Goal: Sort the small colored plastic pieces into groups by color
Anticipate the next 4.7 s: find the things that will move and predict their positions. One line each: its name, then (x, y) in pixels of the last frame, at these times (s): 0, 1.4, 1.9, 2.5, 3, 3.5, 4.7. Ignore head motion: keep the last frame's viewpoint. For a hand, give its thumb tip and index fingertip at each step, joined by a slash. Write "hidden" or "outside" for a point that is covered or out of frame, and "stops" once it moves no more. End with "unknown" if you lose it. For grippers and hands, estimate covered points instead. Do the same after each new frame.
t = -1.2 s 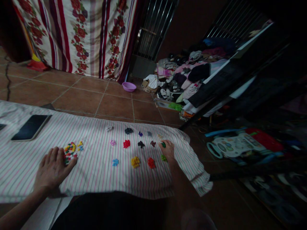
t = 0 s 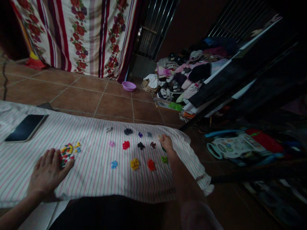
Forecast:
right hand: (161, 139)/(160, 137) (162, 162)/(160, 161) (161, 162)/(160, 162) (162, 160)/(159, 160) (138, 151)/(136, 148) (67, 165)/(63, 164) (67, 162)/(61, 161)

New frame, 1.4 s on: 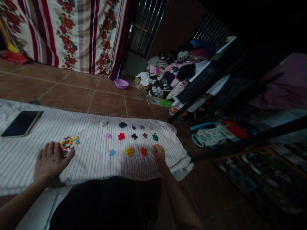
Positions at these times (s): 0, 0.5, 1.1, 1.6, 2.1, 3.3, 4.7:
small dark green plastic pieces: hidden hidden hidden hidden hidden (68, 150) (129, 139)
right hand: (153, 148)/(152, 148) (153, 149)/(152, 149) (153, 147)/(151, 147) (133, 139)/(131, 137) (69, 154)/(65, 153) (69, 152)/(63, 152) (128, 142)/(127, 139)

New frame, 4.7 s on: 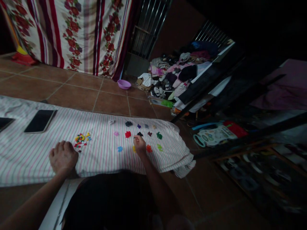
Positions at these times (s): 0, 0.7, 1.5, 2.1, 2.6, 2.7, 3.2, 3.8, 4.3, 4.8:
small dark green plastic pieces: (135, 137) (161, 137) (160, 135) (159, 134) (160, 134) (158, 135) hidden hidden hidden hidden
right hand: (135, 140)/(133, 137) (161, 137)/(160, 136) (161, 136)/(158, 133) (160, 136)/(157, 133) (162, 135)/(158, 133) (161, 135)/(157, 133) (142, 136)/(138, 135) (94, 149)/(89, 150) (80, 150)/(78, 150) (82, 153)/(81, 154)

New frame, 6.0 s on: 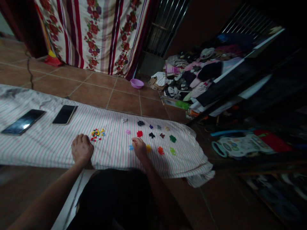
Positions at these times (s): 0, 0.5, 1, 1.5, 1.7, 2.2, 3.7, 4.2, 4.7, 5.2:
small brown plastic piece: (133, 140) (156, 137) (165, 135) (163, 134) (163, 135) hidden hidden hidden hidden hidden
small red plastic pieces: hidden hidden hidden hidden hidden hidden (101, 138) (102, 138) (103, 139) (110, 139)
right hand: (135, 143)/(131, 141) (158, 139)/(155, 136) (167, 136)/(165, 135) (165, 135)/(163, 134) (165, 135)/(163, 134) (159, 131)/(156, 130) (101, 140)/(98, 138) (103, 140)/(100, 140) (102, 140)/(101, 139) (110, 141)/(107, 139)

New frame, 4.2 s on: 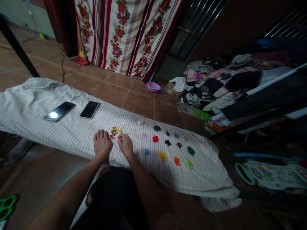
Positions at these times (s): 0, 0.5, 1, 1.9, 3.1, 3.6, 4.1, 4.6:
small red plastic pieces: (119, 137) (121, 138) (126, 139) (156, 141) (157, 141) hidden hidden hidden
right hand: (120, 139)/(118, 138) (120, 139)/(118, 137) (126, 141)/(124, 139) (156, 143)/(154, 141) (158, 143)/(157, 143) (148, 141)/(145, 140) (123, 142)/(119, 140) (114, 139)/(112, 137)

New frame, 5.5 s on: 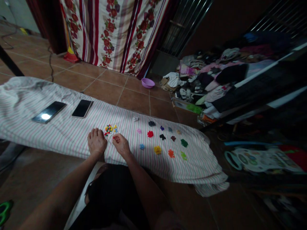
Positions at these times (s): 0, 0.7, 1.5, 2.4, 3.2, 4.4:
small red plastic pieces: (115, 138) (121, 138) (153, 137) (153, 136) hidden hidden
right hand: (113, 140)/(112, 138) (120, 139)/(121, 138) (153, 137)/(152, 136) (155, 138)/(153, 137) (142, 135)/(140, 134) (107, 134)/(104, 132)

